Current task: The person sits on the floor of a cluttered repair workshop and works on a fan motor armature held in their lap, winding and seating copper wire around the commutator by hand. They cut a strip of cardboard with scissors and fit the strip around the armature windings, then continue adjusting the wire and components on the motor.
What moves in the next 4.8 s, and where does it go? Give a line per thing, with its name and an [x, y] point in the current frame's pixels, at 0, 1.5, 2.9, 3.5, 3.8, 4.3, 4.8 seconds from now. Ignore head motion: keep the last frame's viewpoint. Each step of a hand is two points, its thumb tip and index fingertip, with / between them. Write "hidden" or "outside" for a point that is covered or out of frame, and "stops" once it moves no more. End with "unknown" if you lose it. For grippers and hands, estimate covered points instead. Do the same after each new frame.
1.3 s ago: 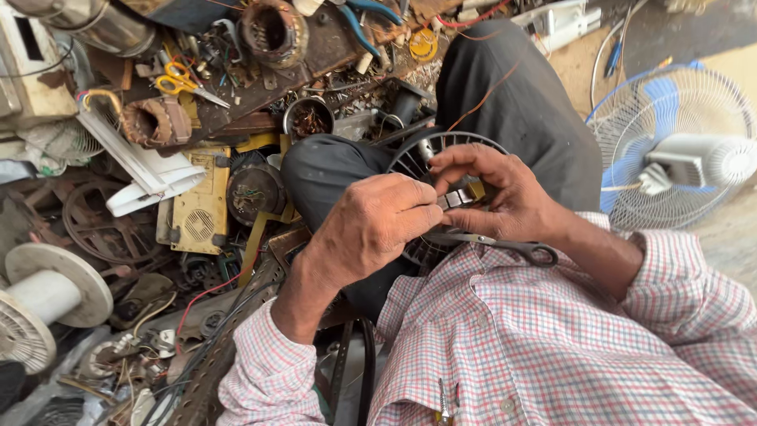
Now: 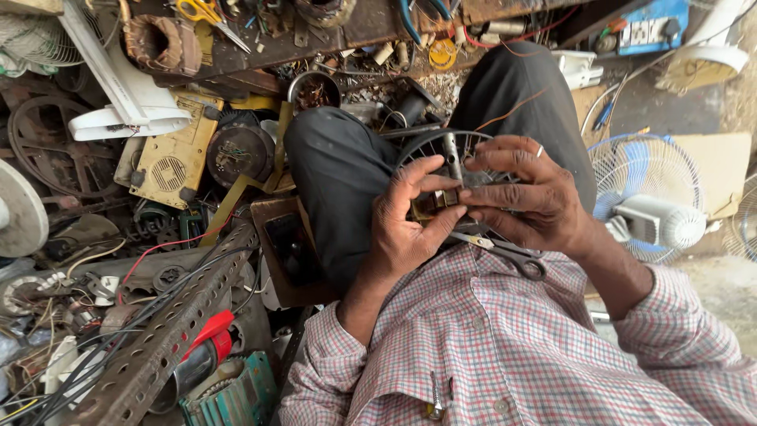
fan motor armature with metal shaft and yellow insulation: [450, 199] [473, 195] stops
thin copper wire: [499, 118] [506, 115] [495, 119] [545, 140] [447, 113] [491, 211] [475, 114]
left hand: [461, 209]/[437, 161] [465, 206]/[468, 189] [466, 209]/[452, 208] [402, 189]/[392, 183] [448, 153]/[433, 159] [452, 151]/[444, 139] [467, 175]/[460, 172]
right hand: [469, 218]/[464, 192] [485, 209]/[494, 184] [497, 175]/[468, 170] [541, 142]/[540, 140] [459, 92]/[460, 80] [540, 264]/[524, 253] [489, 111]/[485, 101]

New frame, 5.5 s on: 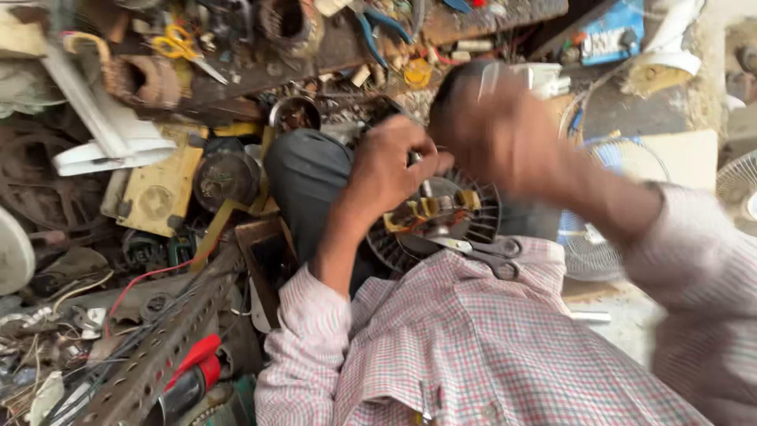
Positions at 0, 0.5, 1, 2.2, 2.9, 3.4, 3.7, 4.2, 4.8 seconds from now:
fan motor armature with metal shaft and yellow insulation: [433, 209] [433, 209] [433, 209] [433, 209] [432, 207] [432, 211] [437, 217] [430, 187] [428, 202]
thin copper wire: [447, 150] [443, 134] [442, 150] [437, 133] [448, 108] stops
left hand: [438, 161]/[437, 157] [445, 168]/[438, 160] [438, 199]/[436, 193] [442, 165]/[433, 159] [431, 224]/[408, 174] [424, 229]/[398, 189] [426, 239]/[395, 193] [440, 220]/[429, 197] [424, 202]/[424, 183]
right hand: [468, 166]/[465, 156] [457, 132]/[459, 123] [464, 145]/[464, 140] [455, 143]/[456, 133] [471, 142]/[477, 117] [444, 231]/[444, 203] [451, 239]/[448, 208] [448, 215]/[459, 194] [461, 190]/[465, 176]

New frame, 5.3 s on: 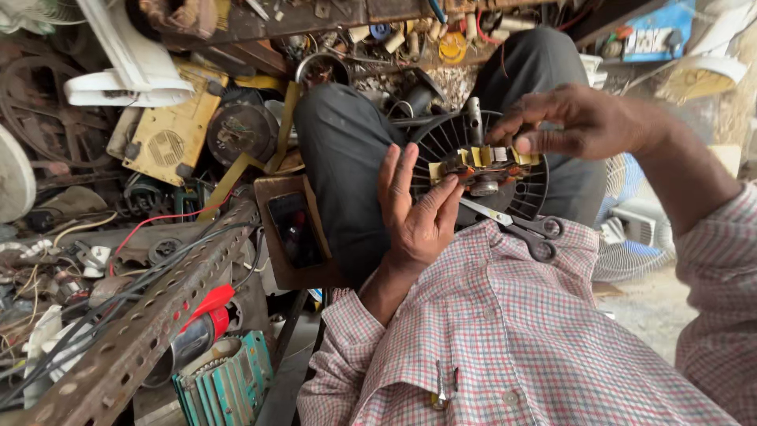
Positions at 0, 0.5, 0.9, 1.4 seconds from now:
fan motor armature with metal shaft and yellow insulation: [483, 163] [493, 147] stops
thin copper wire: [499, 121] [504, 146] [500, 192] [479, 171]
left hand: [463, 188]/[452, 177] [460, 178]/[441, 169] [485, 145]/[486, 124] [474, 133]/[468, 126]
right hand: [520, 152]/[494, 143] [513, 138]/[506, 134] [524, 234]/[520, 227] [498, 202]/[497, 191]

